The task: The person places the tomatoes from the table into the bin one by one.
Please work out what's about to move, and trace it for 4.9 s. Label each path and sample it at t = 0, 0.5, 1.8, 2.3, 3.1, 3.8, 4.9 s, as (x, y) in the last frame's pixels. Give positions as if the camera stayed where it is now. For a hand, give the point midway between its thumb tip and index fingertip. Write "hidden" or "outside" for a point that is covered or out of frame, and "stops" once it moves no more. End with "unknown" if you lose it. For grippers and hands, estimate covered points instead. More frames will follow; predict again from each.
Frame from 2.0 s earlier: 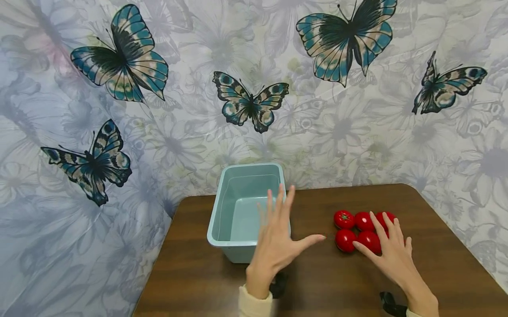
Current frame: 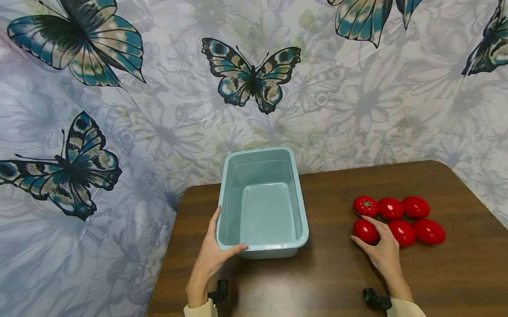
red tomato: (366, 232) (363, 218) (268, 178) (239, 231) stops
red tomato with green stem: (365, 207) (365, 207) (365, 207) (365, 207) (365, 207) (365, 207) (354, 209)
right hand: (360, 229) (358, 213) (261, 176) (265, 175) (293, 179) (368, 192) (354, 211)

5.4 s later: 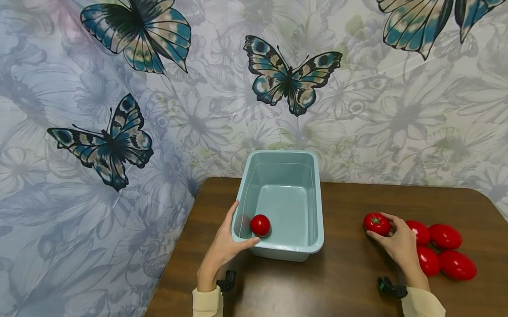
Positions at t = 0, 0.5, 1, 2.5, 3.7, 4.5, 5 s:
red tomato with green stem: (377, 225) (386, 200) (311, 166) (296, 237) stops
right hand: (378, 226) (387, 198) (312, 166) (285, 181) (451, 245) (421, 251) (423, 247)

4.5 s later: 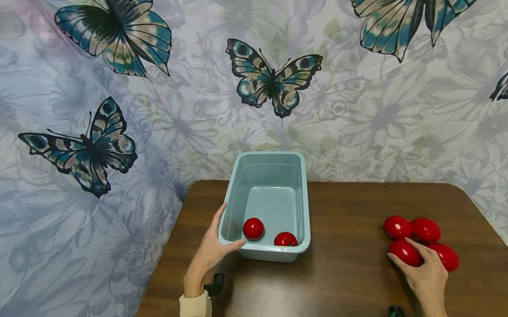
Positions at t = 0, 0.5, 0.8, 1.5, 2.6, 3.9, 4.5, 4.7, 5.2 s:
red tomato: (406, 253) (407, 251) (400, 225) (284, 168) (255, 190) stops
right hand: (404, 249) (405, 245) (398, 218) (280, 167) (272, 178) (410, 207) (391, 222) stops

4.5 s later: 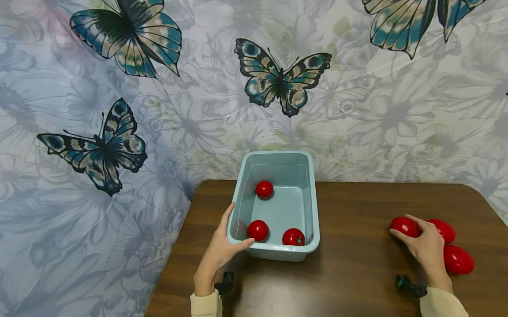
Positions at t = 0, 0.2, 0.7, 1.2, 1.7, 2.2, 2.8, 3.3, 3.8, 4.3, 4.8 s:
red tomato: (405, 227) (404, 227) (402, 226) (399, 191) (304, 165) (285, 168) (279, 176) (280, 207) stops
right hand: (403, 223) (403, 223) (401, 223) (399, 185) (307, 159) (288, 164) (284, 170) (291, 171) (335, 178) (497, 209) (455, 244)

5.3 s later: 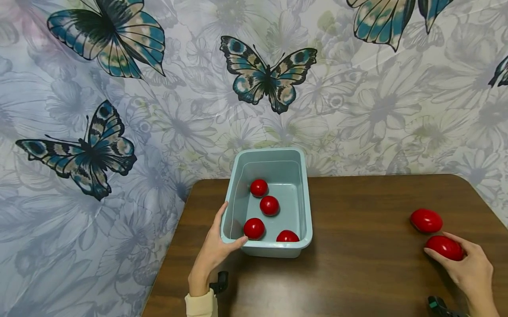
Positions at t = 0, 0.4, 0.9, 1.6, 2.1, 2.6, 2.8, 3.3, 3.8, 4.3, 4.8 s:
red tomato: (444, 248) (444, 249) (450, 216) (286, 173) (277, 180) (280, 202) stops
red tomato: (426, 220) (426, 220) (426, 220) (426, 220) (426, 220) (426, 220) (426, 220) (426, 220) (426, 220) (426, 219) (428, 207)
right hand: (442, 242) (445, 242) (449, 207) (281, 170) (273, 178) (281, 177) (284, 176) (369, 182) (433, 197) (425, 214) (426, 203)

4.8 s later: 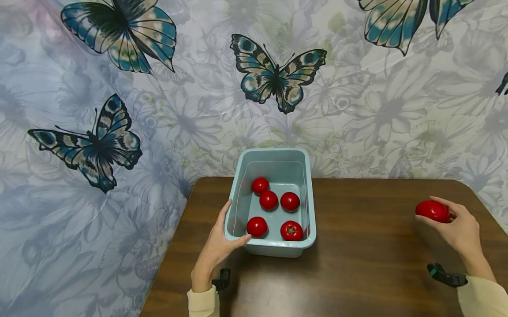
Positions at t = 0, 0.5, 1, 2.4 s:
red tomato: (433, 211) (379, 176) (282, 169) (269, 216)
right hand: (430, 208) (377, 171) (277, 168) (293, 172)

